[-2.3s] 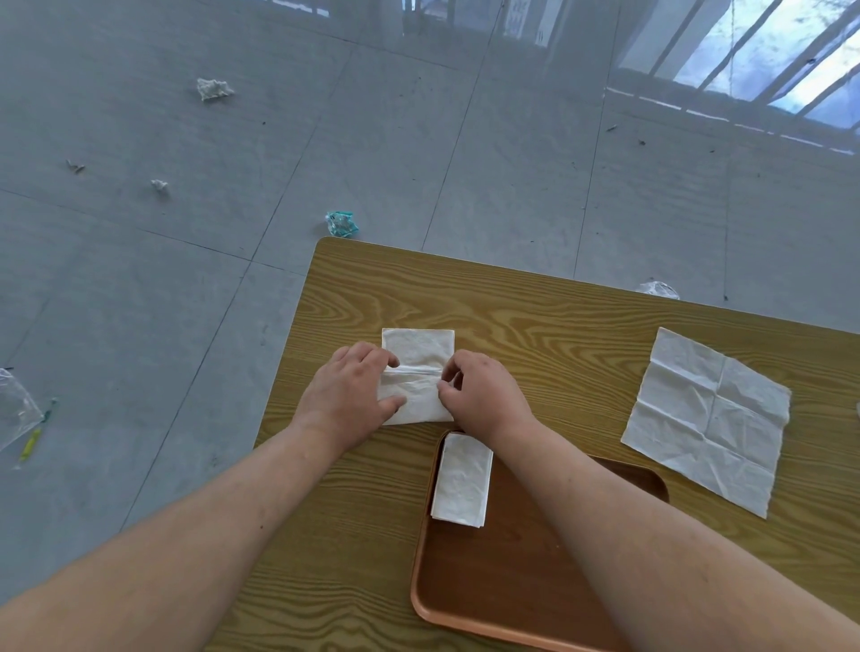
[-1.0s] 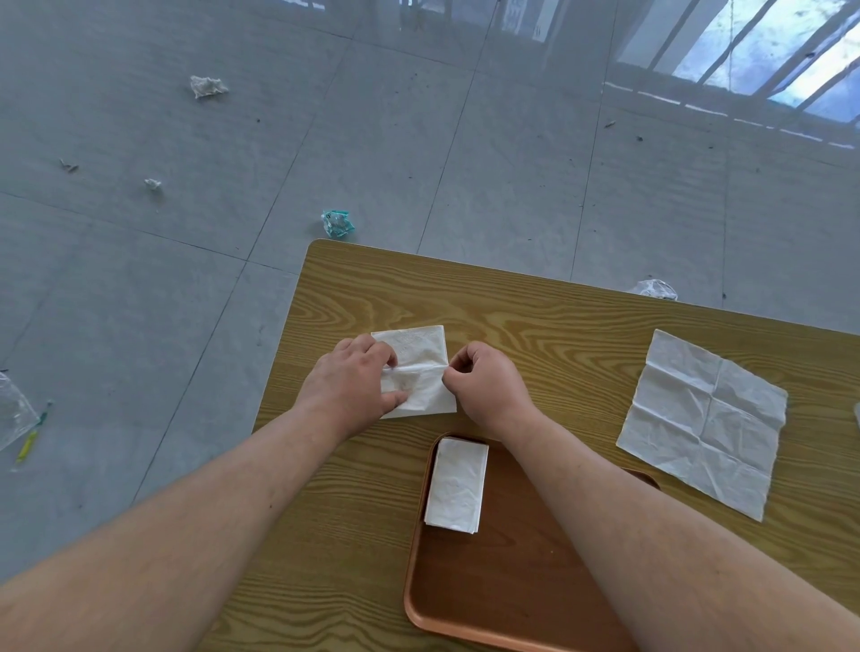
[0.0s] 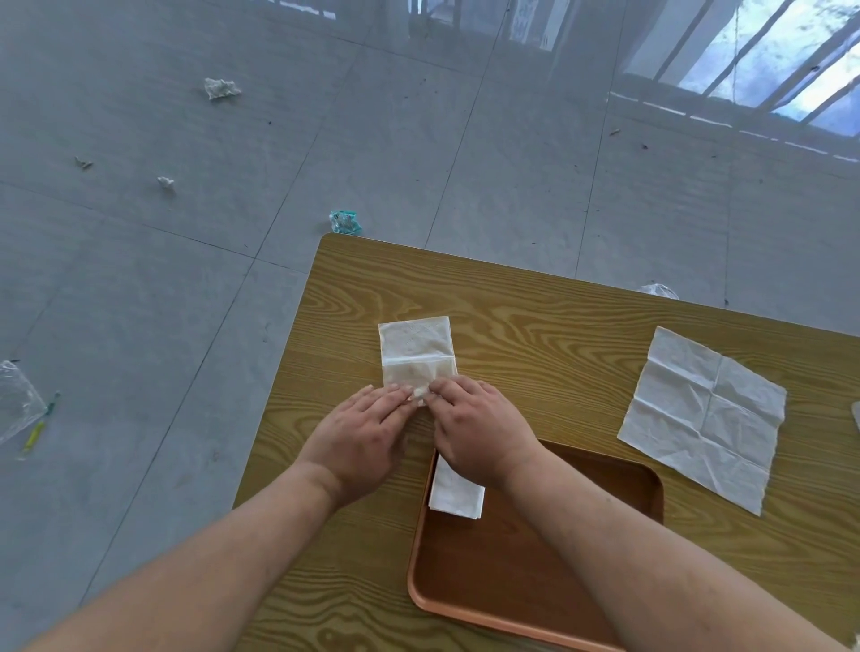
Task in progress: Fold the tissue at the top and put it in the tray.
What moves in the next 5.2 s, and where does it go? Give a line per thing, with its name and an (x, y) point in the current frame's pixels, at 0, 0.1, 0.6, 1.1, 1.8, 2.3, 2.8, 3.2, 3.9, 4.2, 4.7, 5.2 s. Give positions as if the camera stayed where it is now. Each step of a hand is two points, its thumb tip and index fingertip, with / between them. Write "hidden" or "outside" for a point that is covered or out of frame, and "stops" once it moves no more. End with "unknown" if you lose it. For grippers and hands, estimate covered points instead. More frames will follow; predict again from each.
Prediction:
white paper tissue: (418, 359) (418, 361) (416, 360) (412, 374) (406, 365) (403, 366) (402, 373) (415, 378) (426, 409) (463, 432) (469, 475) (465, 473)
left hand: (404, 432)/(412, 400) (399, 433)/(404, 404) (416, 416)/(408, 387) (392, 397)/(395, 389) (382, 360)/(370, 378) (386, 371)/(364, 350) (409, 384)/(386, 332) (418, 367)/(415, 368) (418, 378)/(418, 378) (453, 446)/(443, 455) (458, 475)/(431, 481) (475, 575)/(478, 492)
right hand: (435, 424)/(429, 393) (444, 426)/(434, 395) (449, 395)/(445, 399) (436, 408)/(431, 394) (432, 353)/(445, 360) (425, 350)/(439, 339) (423, 361)/(418, 352) (427, 359)/(435, 350) (434, 417)/(437, 420) (473, 434)/(477, 448) (483, 467)/(500, 488) (496, 496)/(467, 449)

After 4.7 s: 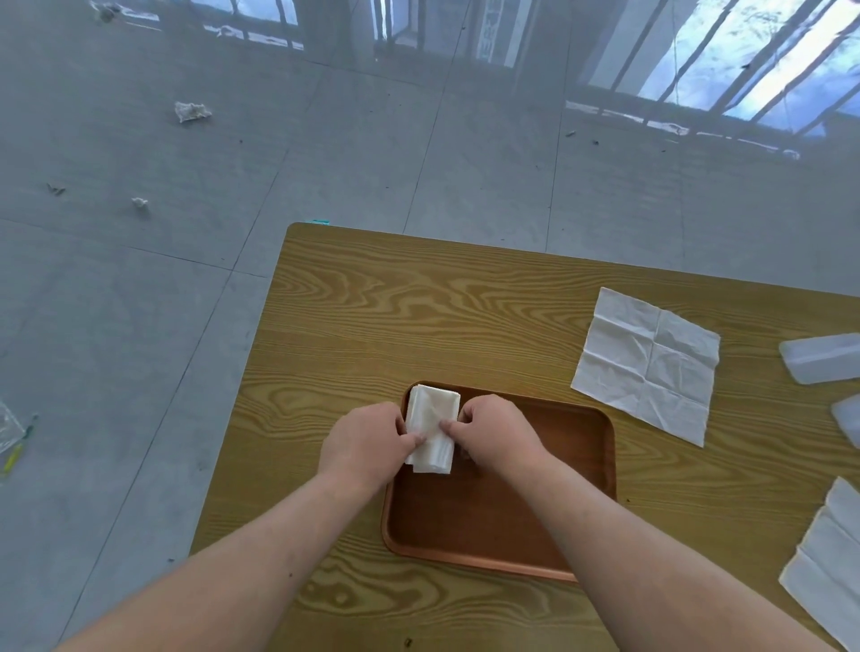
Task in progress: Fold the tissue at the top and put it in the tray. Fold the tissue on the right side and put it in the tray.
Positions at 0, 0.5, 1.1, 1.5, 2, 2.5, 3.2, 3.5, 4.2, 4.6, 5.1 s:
white paper tissue: (434, 429) (430, 427) (430, 429) (427, 429) (424, 425) (420, 429) (422, 430) (426, 429) (422, 409) stops
left hand: (422, 427)/(397, 434) (442, 514)/(443, 442) (437, 517)/(438, 444) (433, 517)/(434, 448) (432, 522)/(433, 447) (431, 530)/(433, 457) (431, 538)/(437, 457) (430, 538)/(435, 459) (433, 540)/(422, 482) (521, 472)/(509, 415) (618, 394)/(604, 351)
right hand: (445, 418)/(462, 436) (459, 444)/(430, 404) (455, 448)/(437, 409) (446, 413)/(451, 427) (431, 458)/(414, 415) (426, 441)/(408, 395) (429, 447)/(407, 398) (465, 452)/(434, 405) (464, 451)/(436, 405) (539, 420)/(522, 372) (666, 417)/(664, 374)

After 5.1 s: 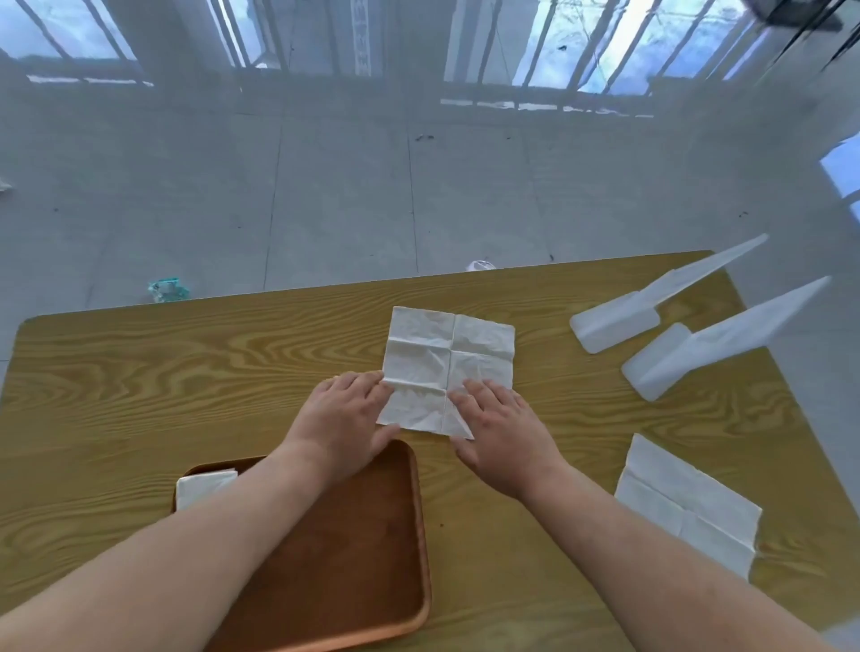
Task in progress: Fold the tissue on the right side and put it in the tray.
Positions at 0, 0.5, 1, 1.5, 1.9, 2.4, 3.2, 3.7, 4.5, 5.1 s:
white paper tissue: (447, 371) (450, 372) (450, 374) (454, 379) (457, 386) (467, 386) (493, 396) (486, 394) (490, 390) (492, 385)
left hand: (400, 422)/(391, 378) (410, 423)/(406, 398) (423, 438)/(415, 389) (399, 420)/(405, 402) (432, 406)/(404, 363) (460, 433)/(439, 369) (494, 446)/(491, 415) (459, 445)/(452, 432) (471, 450)/(470, 407) (472, 387)/(458, 402)
right hand: (452, 432)/(452, 385) (476, 428)/(478, 418) (477, 416)/(478, 418) (486, 423)/(488, 427) (473, 447)/(472, 418) (476, 452)/(473, 413) (537, 449)/(530, 439) (485, 481)/(480, 426) (513, 438)/(508, 438) (518, 398)/(520, 397)

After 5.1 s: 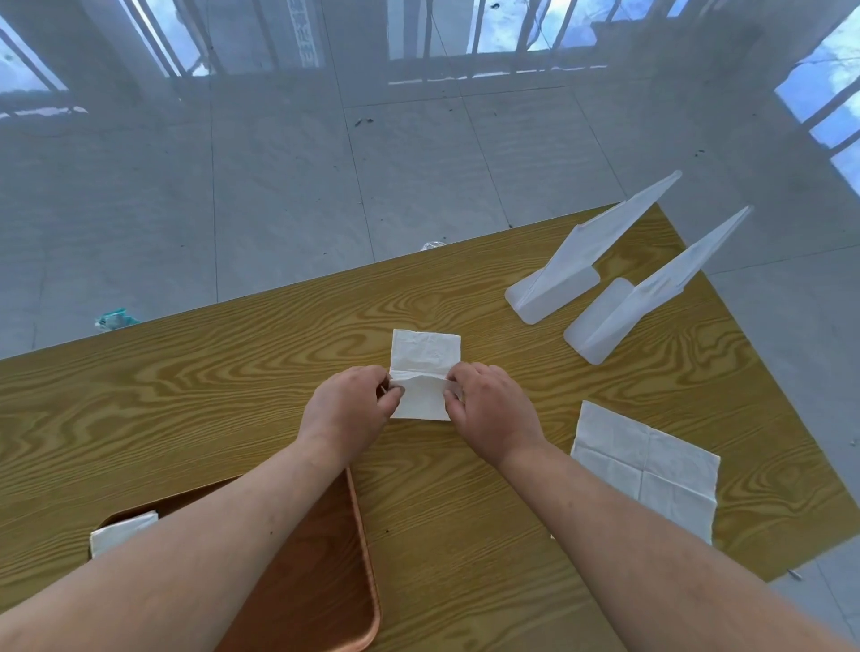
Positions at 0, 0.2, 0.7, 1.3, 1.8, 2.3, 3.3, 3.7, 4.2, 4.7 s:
white paper tissue: (425, 376) (424, 373) (422, 371) (413, 380) (412, 376) (407, 375) (410, 367) (349, 390) (213, 490) (110, 591)
left hand: (397, 384)/(384, 401) (400, 377)/(386, 387) (411, 426)/(403, 396) (399, 404)/(395, 399) (385, 370)/(371, 388) (381, 370)/(369, 384) (394, 390)/(380, 390) (331, 391)/(302, 370) (182, 494)/(182, 519) (81, 599)/(67, 644)
right hand: (447, 387)/(451, 386) (449, 396)/(455, 373) (437, 403)/(444, 407) (438, 416)/(439, 408) (443, 376)/(450, 386) (434, 360)/(444, 368) (413, 376)/(416, 401) (363, 394)/(350, 391) (239, 466)/(239, 479) (127, 554)/(148, 566)

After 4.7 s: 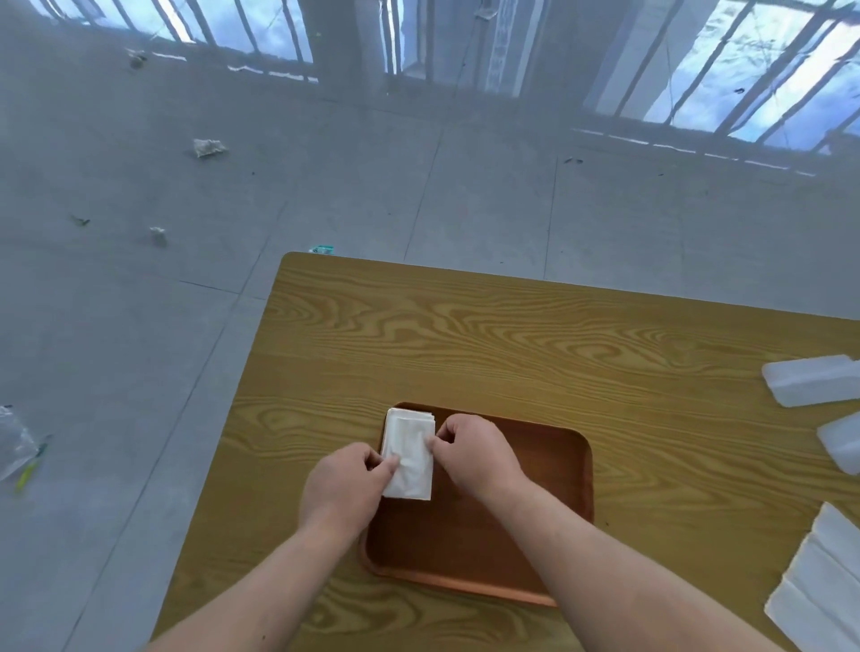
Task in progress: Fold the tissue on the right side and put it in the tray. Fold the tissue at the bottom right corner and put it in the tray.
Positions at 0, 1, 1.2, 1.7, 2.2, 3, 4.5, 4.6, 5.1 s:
left hand: (393, 451)/(376, 478) (401, 533)/(403, 478) (397, 541)/(405, 481) (396, 547)/(409, 481) (394, 553)/(407, 484) (400, 471)/(398, 414) (548, 530)/(553, 467) (593, 538)/(600, 469) (784, 616)/(793, 542)
right hand: (431, 435)/(442, 451) (418, 467)/(392, 429) (411, 469)/(390, 428) (413, 474)/(389, 427) (440, 497)/(420, 452) (415, 474)/(419, 424) (566, 512)/(587, 454) (606, 527)/(634, 468) (807, 603)/(844, 556)

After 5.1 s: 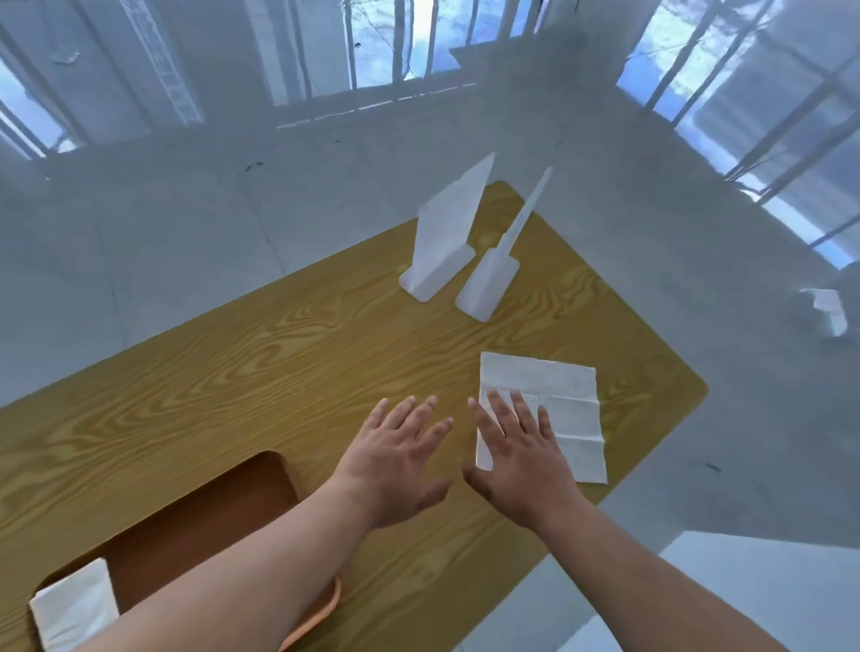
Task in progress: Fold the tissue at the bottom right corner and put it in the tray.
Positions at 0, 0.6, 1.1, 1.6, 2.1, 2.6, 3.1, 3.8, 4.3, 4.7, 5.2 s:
white paper tissue: (542, 415) (483, 419) (372, 429) (383, 423) (384, 422) (383, 423) (383, 422) (407, 415) (406, 418) (406, 418) (409, 412)
left hand: (452, 479)/(446, 413) (448, 477)/(438, 424) (332, 503)/(320, 444) (347, 491)/(337, 434) (343, 476)/(339, 447) (328, 447)/(304, 425) (320, 425)/(314, 432) (400, 390)/(388, 376) (397, 452)/(388, 434) (399, 480)/(392, 454) (386, 460)/(377, 464)
right hand: (460, 456)/(476, 397) (441, 466)/(444, 417) (335, 486)/(319, 432) (393, 476)/(392, 428) (397, 472)/(397, 428) (403, 466)/(395, 426) (404, 463)/(392, 425) (438, 435)/(427, 411) (428, 456)/(425, 440) (415, 460)/(417, 446) (411, 485)/(417, 450)

